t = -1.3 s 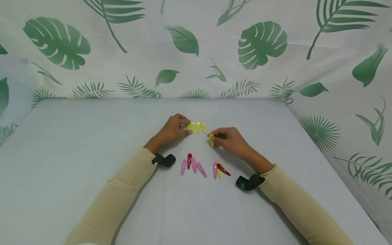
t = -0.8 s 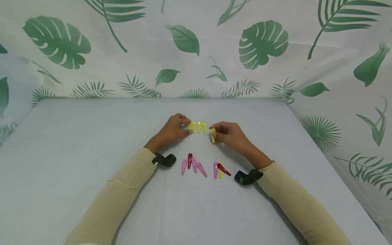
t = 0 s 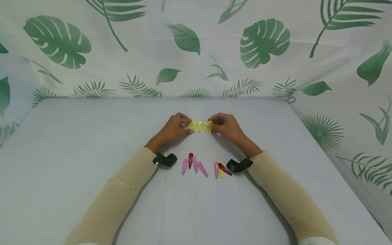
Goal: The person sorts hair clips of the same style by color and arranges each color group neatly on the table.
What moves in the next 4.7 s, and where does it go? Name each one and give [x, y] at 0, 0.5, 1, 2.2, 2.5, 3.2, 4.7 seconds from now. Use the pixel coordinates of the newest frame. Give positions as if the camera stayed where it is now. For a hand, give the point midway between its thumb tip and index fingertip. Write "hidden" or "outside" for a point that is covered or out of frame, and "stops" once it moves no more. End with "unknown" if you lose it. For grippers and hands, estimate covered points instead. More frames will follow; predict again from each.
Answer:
right hand: [216, 124] [216, 124] [216, 124] [223, 128] [224, 133] [232, 147] [225, 166]

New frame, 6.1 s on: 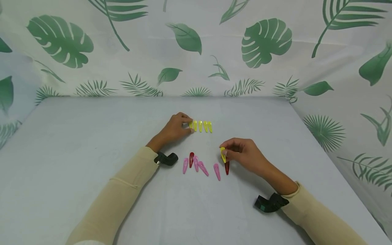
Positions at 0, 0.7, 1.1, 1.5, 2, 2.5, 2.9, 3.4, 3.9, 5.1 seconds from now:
yellow hair clip: [223, 154] [225, 143] [223, 138] [221, 133] [217, 126] stops
right hand: [228, 151] [229, 140] [229, 135] [226, 129] [222, 123] [221, 122] [221, 122] [222, 123] [221, 128] [210, 160]

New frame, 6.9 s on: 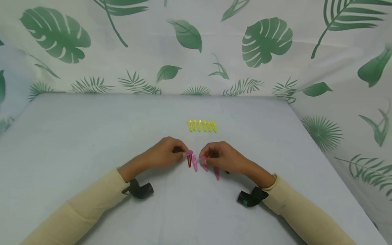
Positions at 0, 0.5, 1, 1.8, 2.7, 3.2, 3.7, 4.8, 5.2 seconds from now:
pink hair clip: [188, 153] [189, 143] [189, 143] [190, 140] stops
pink hair clip: [204, 163] [203, 152] [201, 149] [197, 140] stops
left hand: [194, 154] [196, 144] [197, 143] [198, 137] [198, 136] [199, 138] [200, 140] stops
right hand: [209, 160] [209, 151] [206, 145] [204, 136] [202, 136] [203, 135] [205, 135] [213, 138] [214, 140]

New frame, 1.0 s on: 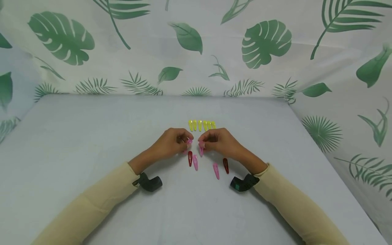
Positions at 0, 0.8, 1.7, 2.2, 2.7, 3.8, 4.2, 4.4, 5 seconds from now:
pink hair clip: [202, 148] [198, 140] stops
right hand: [206, 144] [204, 136] [203, 136] [204, 135] [206, 135] [214, 138] [214, 140] [215, 143] [220, 156]

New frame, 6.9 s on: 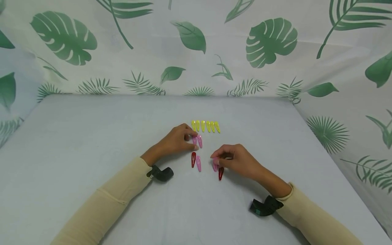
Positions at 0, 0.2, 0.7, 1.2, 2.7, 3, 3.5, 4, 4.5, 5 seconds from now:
pink hair clip: [216, 163] [215, 159] [211, 151] [209, 144] [204, 141] stops
right hand: [220, 160] [219, 155] [215, 147] [214, 140] [210, 137] [212, 135] [216, 139] [213, 147] [209, 157] [205, 161]

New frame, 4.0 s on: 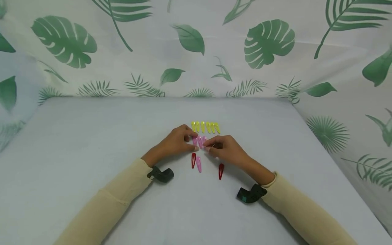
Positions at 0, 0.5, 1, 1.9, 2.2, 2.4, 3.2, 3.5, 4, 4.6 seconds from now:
pink hair clip: [198, 164] [198, 164] [199, 164] [200, 162] [202, 160] [202, 159] [206, 153] [209, 149] [212, 142] [210, 141]
right hand: [213, 148] [209, 157] [205, 161] [207, 161] [207, 158] [207, 156] [212, 151] [215, 147] [218, 140] [215, 138]

